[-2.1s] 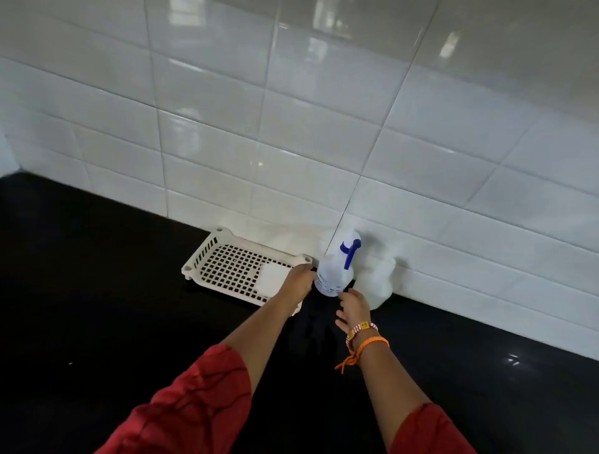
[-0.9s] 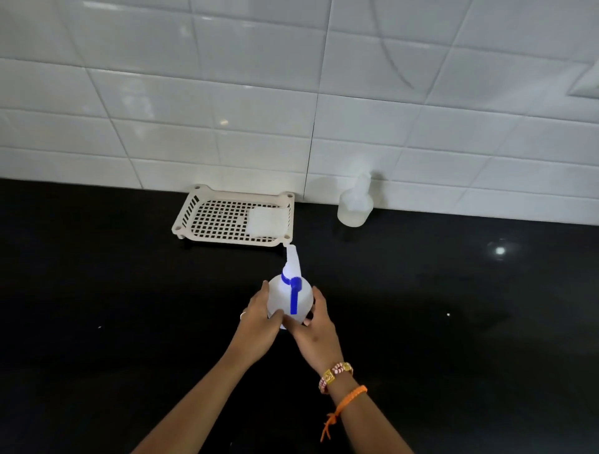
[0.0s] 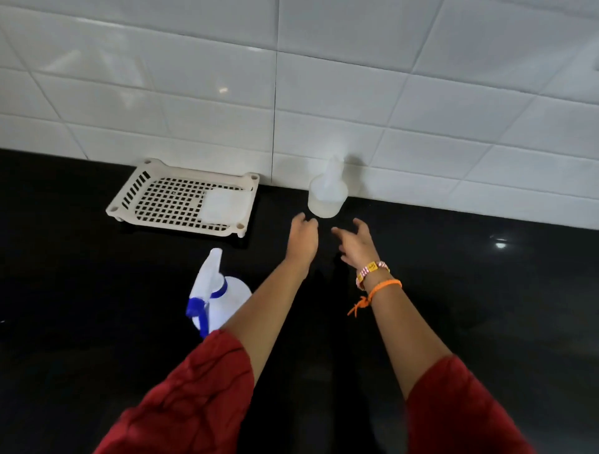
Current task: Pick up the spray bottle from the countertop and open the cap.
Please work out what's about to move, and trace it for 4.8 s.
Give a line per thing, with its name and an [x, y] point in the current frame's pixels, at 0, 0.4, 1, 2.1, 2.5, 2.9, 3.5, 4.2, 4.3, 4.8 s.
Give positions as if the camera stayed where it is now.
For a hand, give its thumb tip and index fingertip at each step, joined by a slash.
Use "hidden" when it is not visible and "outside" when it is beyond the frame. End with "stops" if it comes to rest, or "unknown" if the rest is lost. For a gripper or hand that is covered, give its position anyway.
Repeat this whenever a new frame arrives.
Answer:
translucent white bottle with printed label: [226, 303] [226, 303] [226, 303] [236, 311] [237, 320] [236, 314] [239, 314] stops
plain translucent bottle of pale liquid: [328, 193] [329, 186] [314, 288] [251, 375] stops
white and blue trigger spray nozzle: [205, 288] [205, 288] [205, 288] [209, 287] [217, 285] [221, 270] [215, 279] [217, 238] [214, 212] [183, 278]
left hand: [316, 222]/[304, 213] [323, 191]/[309, 188] [318, 312]/[302, 278] [245, 314]/[224, 275] [245, 309]/[238, 285] [245, 311]/[227, 277] [243, 312]/[230, 281] [244, 314]/[233, 279] stops
right hand: [330, 228]/[353, 217] [319, 208]/[347, 183] [299, 318]/[327, 269] [160, 263]/[218, 290] [204, 292]/[215, 278] [225, 272]/[230, 248] [228, 274]/[202, 267] [210, 244]/[200, 195] [203, 225]/[189, 190] [205, 288]/[160, 284]

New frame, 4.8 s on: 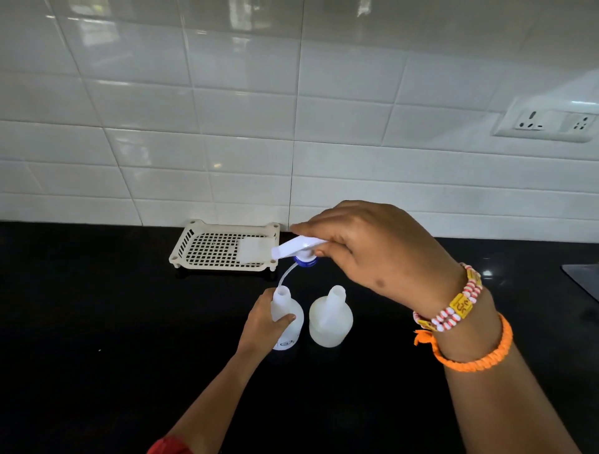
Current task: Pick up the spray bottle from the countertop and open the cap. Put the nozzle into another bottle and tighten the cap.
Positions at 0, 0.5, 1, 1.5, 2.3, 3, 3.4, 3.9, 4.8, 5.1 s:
plain translucent bottle of pale liquid: [330, 319] [330, 319] [343, 320] [342, 317] [343, 316] [343, 316] [344, 316] [342, 319] [338, 321] [337, 322]
white and blue trigger spray nozzle: [301, 248] [388, 231] [415, 271] [421, 294] [367, 254] [337, 281] [336, 290] [325, 281] [341, 290] [341, 292]
left hand: [295, 314]/[283, 291] [305, 305]/[282, 268] [338, 302]/[313, 269] [353, 297]/[324, 264] [356, 297]/[348, 271] [347, 305]/[342, 284] [348, 302]/[337, 281] [345, 303]/[338, 285] [345, 308]/[341, 288] [345, 312]/[342, 292]
right hand: [325, 239]/[304, 242] [417, 241]/[400, 214] [441, 282]/[435, 257] [447, 300]/[431, 273] [379, 253]/[358, 241] [348, 277]/[336, 272] [332, 273]/[340, 274] [331, 284]/[325, 270] [333, 266]/[337, 267] [343, 282]/[329, 280]

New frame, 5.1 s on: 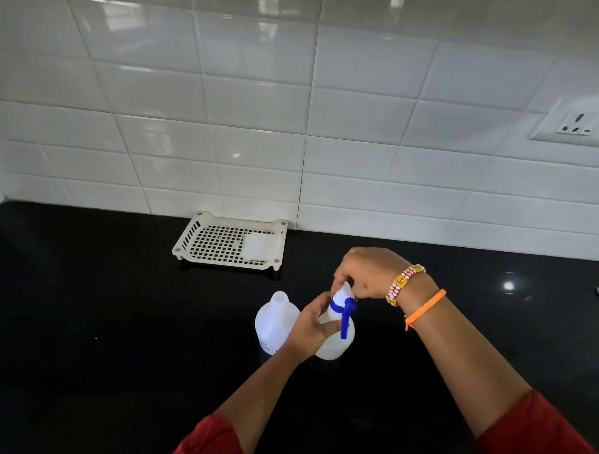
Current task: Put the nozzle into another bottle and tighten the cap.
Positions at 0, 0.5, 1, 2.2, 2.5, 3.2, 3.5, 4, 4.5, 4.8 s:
plain translucent bottle of pale liquid: [335, 336] [336, 336] [336, 335] [337, 336] [337, 335] [341, 336] [340, 334] [341, 334] [343, 326] [346, 337]
white and blue trigger spray nozzle: [344, 301] [341, 285] [345, 299] [347, 298] [348, 295] [339, 297] [336, 290] [336, 291] [340, 291] [340, 295]
right hand: [345, 293]/[330, 288] [355, 272]/[332, 258] [333, 270]/[339, 274] [331, 270]/[342, 273] [353, 312]/[334, 288] [342, 317]/[327, 290] [334, 304]/[335, 306] [340, 309]/[334, 283] [337, 305]/[343, 311] [341, 320]/[340, 295]

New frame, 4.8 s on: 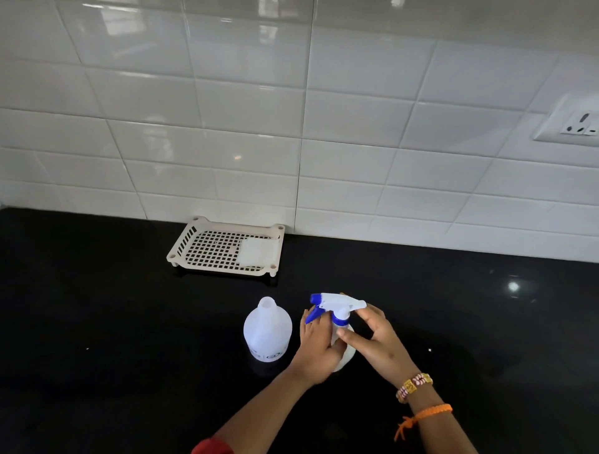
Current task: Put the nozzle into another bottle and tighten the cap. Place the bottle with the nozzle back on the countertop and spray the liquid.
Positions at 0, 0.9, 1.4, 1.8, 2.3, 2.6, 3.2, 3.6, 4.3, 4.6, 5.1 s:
translucent white bottle with printed label: [268, 330] [268, 330] [268, 330] [268, 330] [261, 332] [266, 317] [304, 234] [306, 225] [306, 233] stops
plain translucent bottle of pale liquid: [343, 346] [340, 336] [341, 343] [337, 340] [344, 340] [344, 340] [344, 340] [344, 340] [344, 340] [344, 340] [311, 374]
white and blue trigger spray nozzle: [336, 304] [335, 305] [342, 307] [351, 314] [359, 313] [359, 313] [359, 313] [359, 313] [359, 313] [359, 313] [311, 338]
left hand: [345, 333]/[346, 316] [344, 332]/[334, 313] [341, 336]/[328, 306] [334, 373]/[329, 328] [240, 337]/[240, 323] [257, 325]/[255, 307] [299, 239]/[300, 238] [302, 233]/[300, 223] [284, 283]/[286, 271] [313, 360]/[315, 326] [323, 404]/[307, 351]
right hand: [337, 331]/[336, 304] [333, 319]/[339, 322] [342, 324]/[342, 301] [343, 348]/[355, 319] [251, 364]/[287, 327] [256, 332]/[292, 307] [299, 242]/[322, 237] [301, 234]/[323, 227] [269, 296]/[283, 283] [372, 375]/[370, 354] [290, 364]/[311, 344]

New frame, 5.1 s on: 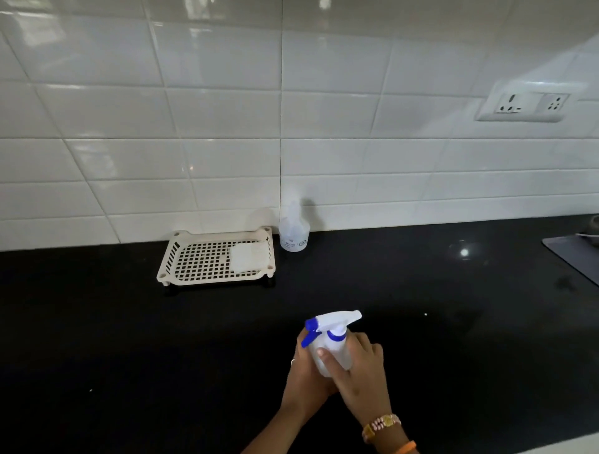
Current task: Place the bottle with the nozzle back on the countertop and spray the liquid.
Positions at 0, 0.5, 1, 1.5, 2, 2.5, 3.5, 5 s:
plain translucent bottle of pale liquid: [331, 359] [348, 425] [395, 447] [445, 429] [431, 394] outside [408, 410] [339, 237]
white and blue trigger spray nozzle: [331, 323] [329, 330] [370, 347] [445, 337] [426, 310] [376, 363] [393, 315] [346, 210]
left hand: [356, 379]/[327, 337] [340, 429]/[347, 389] [271, 383]/[244, 355] [272, 384]/[246, 356] [272, 384]/[246, 356] [270, 384]/[247, 355] [270, 384]/[245, 355] [351, 250]/[324, 227]
right hand: [319, 350]/[330, 329] [311, 366]/[299, 348] [365, 335]/[356, 365] [434, 325]/[419, 351] [414, 296]/[405, 324] [361, 351]/[357, 385] [380, 306]/[373, 335] [332, 238]/[336, 229]

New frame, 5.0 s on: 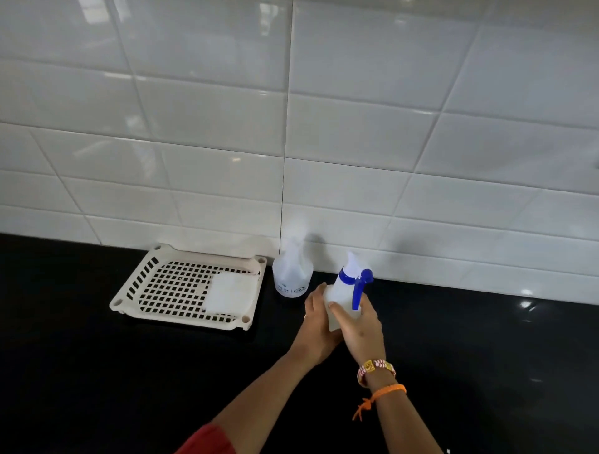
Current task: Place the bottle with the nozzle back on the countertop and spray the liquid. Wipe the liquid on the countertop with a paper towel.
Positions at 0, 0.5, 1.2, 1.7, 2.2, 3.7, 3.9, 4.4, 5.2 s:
plain translucent bottle of pale liquid: [342, 301] [330, 276] stops
white and blue trigger spray nozzle: [356, 272] [346, 250] [339, 242] stops
folded white paper towel: [230, 293] [230, 293] [230, 293] [230, 293] [229, 284] [234, 279] [263, 273] [345, 411] [361, 426]
left hand: [353, 326]/[326, 281] [346, 312]/[320, 276] [301, 331]/[308, 298] [191, 302]/[184, 286] [203, 311]/[200, 287] [202, 310]/[196, 284] [197, 311]/[186, 281] [207, 442]/[206, 399] [204, 453]/[202, 400]
right hand: [330, 304]/[340, 289] [324, 280]/[334, 266] [317, 291]/[345, 288] [210, 298]/[215, 287] [210, 295]/[216, 299] [237, 260]/[237, 265] [268, 258]/[265, 258] [320, 428]/[326, 410] outside/[348, 444]

